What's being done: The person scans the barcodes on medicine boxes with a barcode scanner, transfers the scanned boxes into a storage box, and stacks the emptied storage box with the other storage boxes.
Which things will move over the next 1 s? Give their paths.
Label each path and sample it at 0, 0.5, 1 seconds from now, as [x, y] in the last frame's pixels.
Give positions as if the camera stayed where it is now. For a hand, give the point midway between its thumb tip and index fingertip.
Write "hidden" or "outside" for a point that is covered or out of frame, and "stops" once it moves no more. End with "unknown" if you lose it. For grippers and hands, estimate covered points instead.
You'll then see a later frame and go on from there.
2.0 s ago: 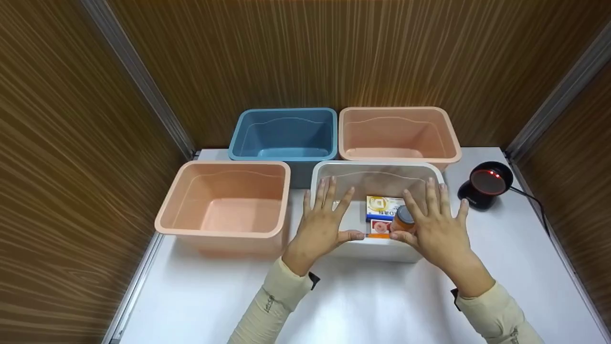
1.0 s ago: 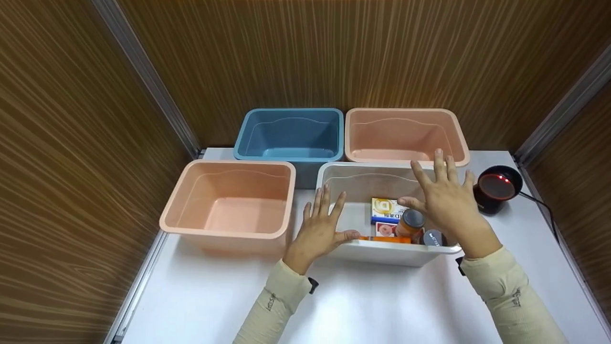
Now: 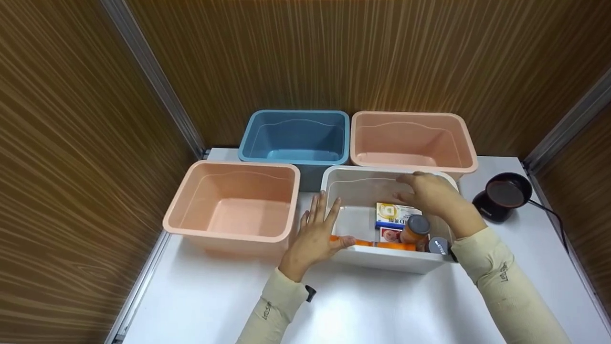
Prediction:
right hand: [401, 186] [398, 202] [408, 228]

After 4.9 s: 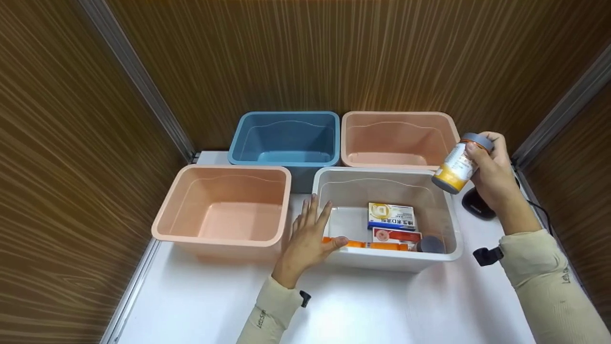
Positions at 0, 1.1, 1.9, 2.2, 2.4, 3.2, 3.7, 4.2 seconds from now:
grey-capped supplement bottle with white and yellow label: [462, 163] [484, 185] [486, 211] [486, 214] [482, 208] [481, 203] stops
right hand: [475, 141] [488, 174] [488, 200] [494, 201] [491, 198] [490, 195] [491, 197] [486, 192]

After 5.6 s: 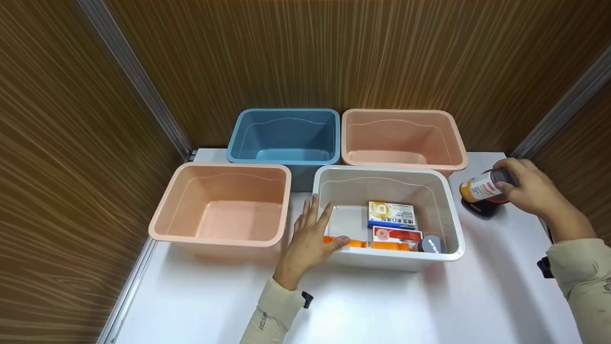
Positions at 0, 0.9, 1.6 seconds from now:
grey-capped supplement bottle with white and yellow label: [486, 185] [490, 186] [424, 147]
right hand: [498, 175] [495, 170] [428, 130]

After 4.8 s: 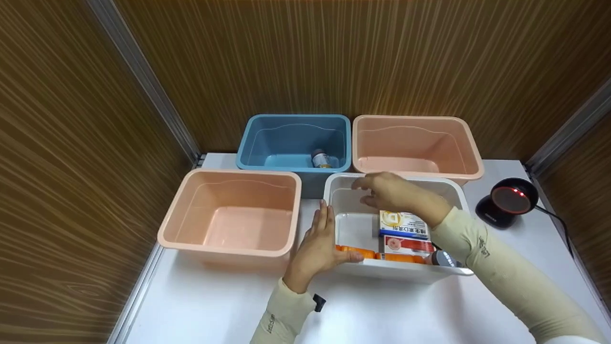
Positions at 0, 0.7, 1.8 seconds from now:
orange plastic medicine bottle: [357, 252] [357, 253] [364, 226]
right hand: [361, 195] [345, 251] [361, 222]

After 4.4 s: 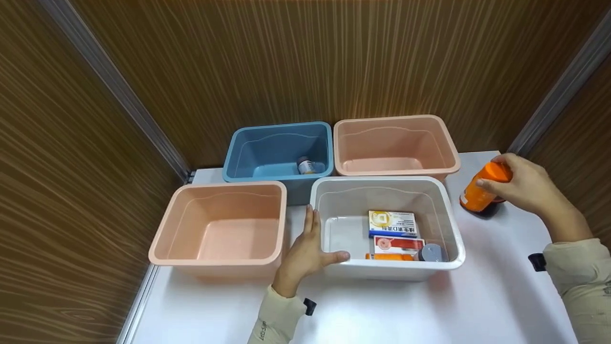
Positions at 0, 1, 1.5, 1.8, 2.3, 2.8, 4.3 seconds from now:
orange plastic medicine bottle: [484, 187] [491, 204] [489, 199] [485, 197] [485, 203] [487, 205] [445, 161]
right hand: [488, 170] [495, 187] [495, 185] [496, 190] [495, 189] [488, 194] [449, 145]

